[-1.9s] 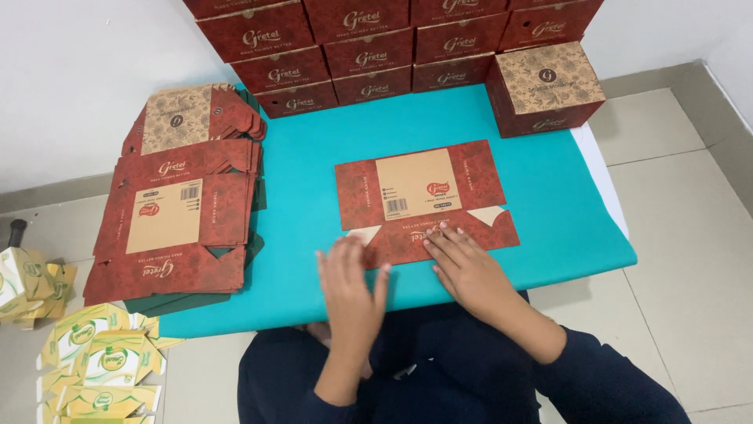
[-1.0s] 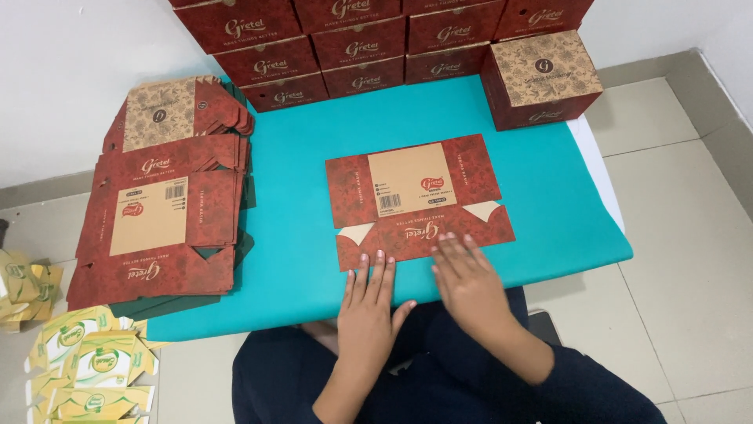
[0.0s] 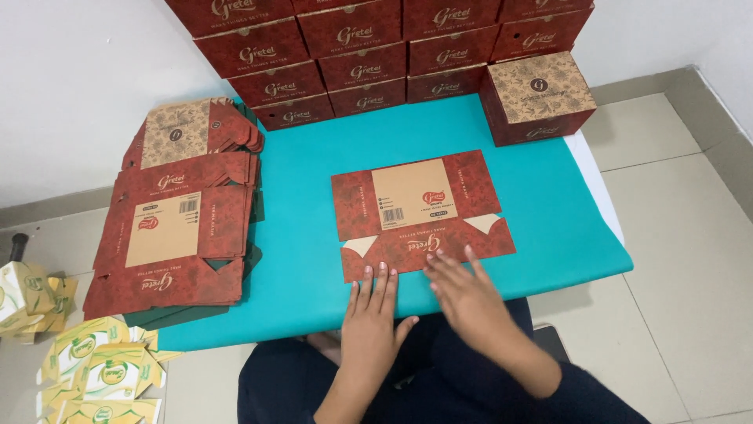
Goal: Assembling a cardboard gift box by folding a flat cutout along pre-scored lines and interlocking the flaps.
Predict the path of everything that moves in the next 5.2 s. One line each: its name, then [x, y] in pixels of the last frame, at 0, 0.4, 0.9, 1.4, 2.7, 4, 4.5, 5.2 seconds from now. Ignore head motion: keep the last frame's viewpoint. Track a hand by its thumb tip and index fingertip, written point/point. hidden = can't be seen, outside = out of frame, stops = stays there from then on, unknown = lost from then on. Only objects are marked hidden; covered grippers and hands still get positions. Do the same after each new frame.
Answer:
red and tan cardboard gift box cutout: [421, 214] [415, 216] [445, 164] [417, 226] [421, 225] stops
left hand: [416, 319]/[391, 272] [415, 319]/[389, 272] [395, 310]/[373, 270] [338, 310]/[335, 271] [346, 312]/[334, 285] [351, 305]/[339, 280] [373, 302]/[354, 273] [379, 303]/[354, 276]
right hand: [431, 287]/[426, 267] [478, 190]/[491, 185] [536, 167]/[536, 138] [414, 308]/[397, 284] [345, 311]/[343, 290] [393, 253]/[391, 235] [375, 285]/[368, 269] [427, 283]/[423, 264]

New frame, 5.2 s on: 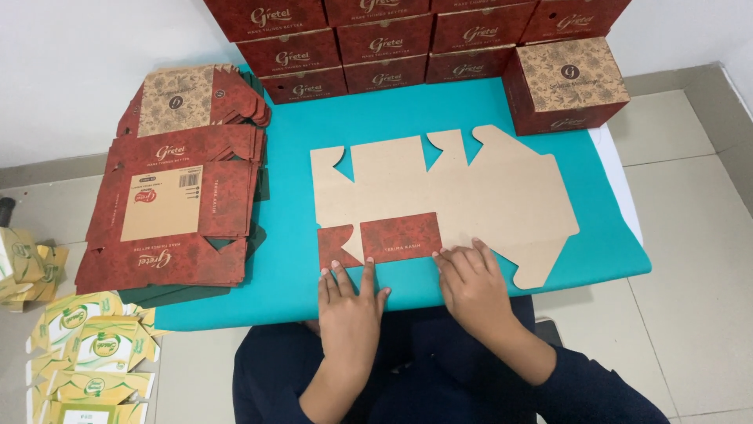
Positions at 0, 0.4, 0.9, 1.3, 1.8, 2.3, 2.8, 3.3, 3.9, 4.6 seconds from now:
left hand: [386, 290]/[362, 260] [387, 289]/[363, 259] [395, 286]/[362, 256] [459, 293]/[442, 247] [447, 296]/[432, 254] [456, 301]/[434, 254] [454, 307]/[432, 256] [455, 308]/[430, 256] [475, 305]/[467, 252] [499, 309]/[487, 250]
right hand: [440, 273]/[437, 253] [415, 277]/[413, 252] [433, 275]/[433, 253] [450, 292]/[445, 266] [489, 282]/[479, 263] [457, 264]/[455, 246] [475, 277]/[472, 255] [452, 280]/[449, 256] [474, 282]/[471, 258] [519, 238]/[537, 211]

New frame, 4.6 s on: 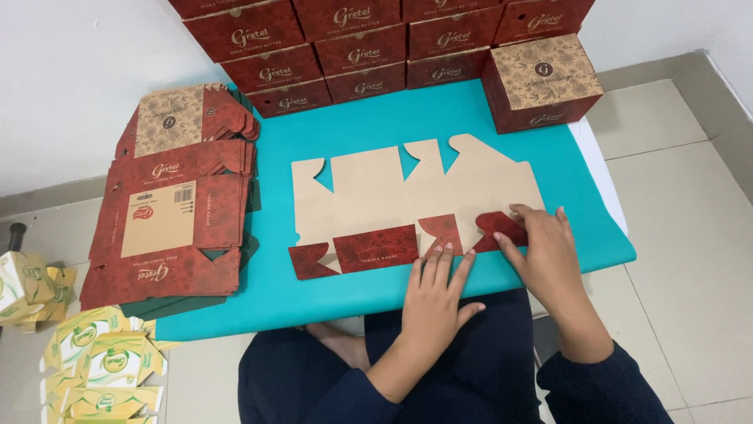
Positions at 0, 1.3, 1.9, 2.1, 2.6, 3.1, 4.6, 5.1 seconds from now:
red and tan cardboard gift box cutout: [416, 212] [419, 211] [416, 211] [418, 212] [409, 212] [432, 200] [429, 198] [427, 194]
left hand: [484, 307]/[468, 250] [484, 301]/[466, 249] [484, 302]/[463, 251] [485, 304]/[465, 251] [464, 313]/[449, 267] [387, 313]/[384, 276] [393, 310]/[393, 300] [393, 306]/[391, 302]
right hand: [499, 236]/[515, 209] [521, 254]/[520, 241] [534, 258]/[531, 246] [539, 257]/[533, 250] [541, 266]/[534, 257] [404, 321]/[395, 307] [425, 311]/[417, 297] [468, 299]/[464, 288]

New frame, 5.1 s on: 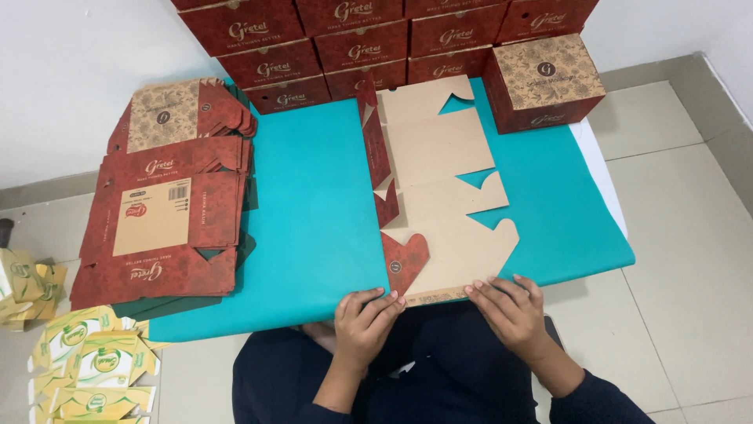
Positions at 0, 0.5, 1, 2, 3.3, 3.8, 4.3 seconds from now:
red and tan cardboard gift box cutout: [435, 192] [433, 195] [415, 236] [445, 236] [445, 228] stops
left hand: [401, 306]/[398, 302] [396, 310]/[395, 307] [305, 315]/[302, 305] [329, 285]/[319, 272] [331, 292]/[324, 278] [332, 302]/[323, 282] [346, 304]/[327, 280]
right hand: [476, 299]/[471, 288] [479, 301]/[478, 284] [441, 339]/[431, 323] [370, 271]/[373, 252] [370, 282]/[356, 248] [351, 301]/[338, 276] [400, 298]/[392, 267]

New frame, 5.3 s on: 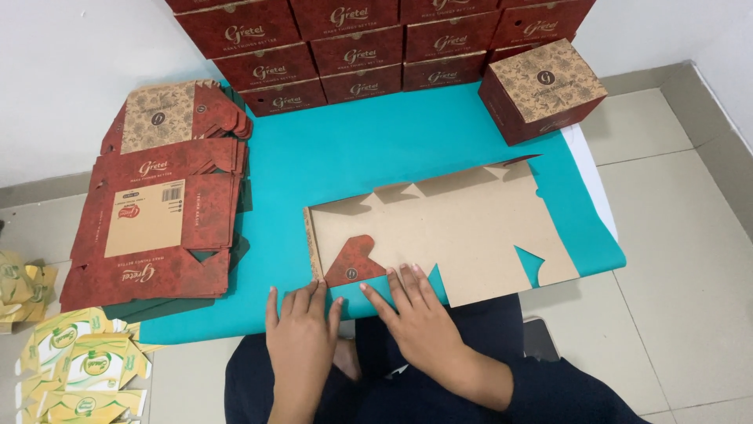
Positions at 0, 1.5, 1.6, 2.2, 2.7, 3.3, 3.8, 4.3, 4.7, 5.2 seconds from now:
left hand: [339, 302]/[318, 282] [393, 300]/[388, 272] [394, 299]/[388, 273] [422, 308]/[422, 273] [436, 305]/[429, 268] [446, 294]/[438, 260] [446, 292]/[436, 259] [447, 293]/[436, 256] [497, 294]/[494, 250] [517, 289]/[512, 248]
right hand: [391, 318]/[365, 280] [429, 302]/[423, 269] [432, 301]/[427, 270] [425, 315]/[425, 273] [483, 271]/[484, 237] [447, 282]/[446, 258] [501, 264]/[501, 249] [470, 270]/[467, 254] [507, 258]/[510, 240] [558, 279]/[552, 249]

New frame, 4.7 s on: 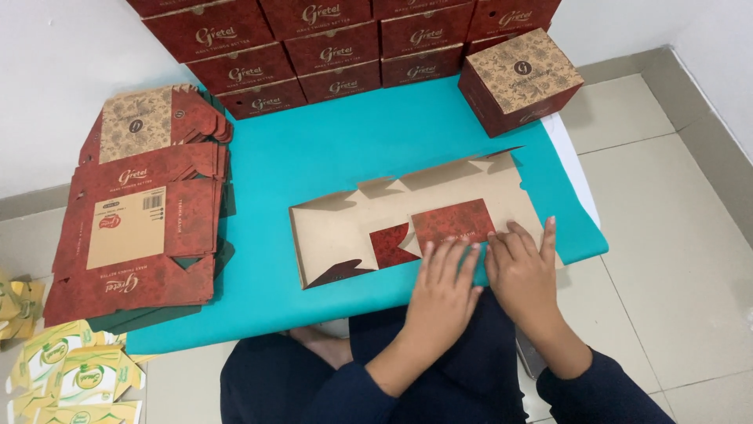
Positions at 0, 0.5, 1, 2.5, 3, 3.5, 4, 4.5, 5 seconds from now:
red and tan cardboard gift box cutout: [416, 219] [413, 222] [409, 221] [392, 228] [381, 214] [376, 210] stops
left hand: [480, 288]/[475, 244] [499, 282]/[493, 241] [499, 282]/[493, 238] [458, 260]/[458, 223] [421, 240]/[421, 227] [414, 236]/[415, 225] [415, 236]/[417, 224] [363, 268]/[334, 242] [374, 258]/[373, 256]
right hand: [489, 252]/[492, 233] [539, 271]/[533, 241] [505, 240]/[508, 229] [477, 229]/[481, 208] [477, 233]/[468, 229] [467, 217]/[468, 213] [444, 224]/[439, 217] stops

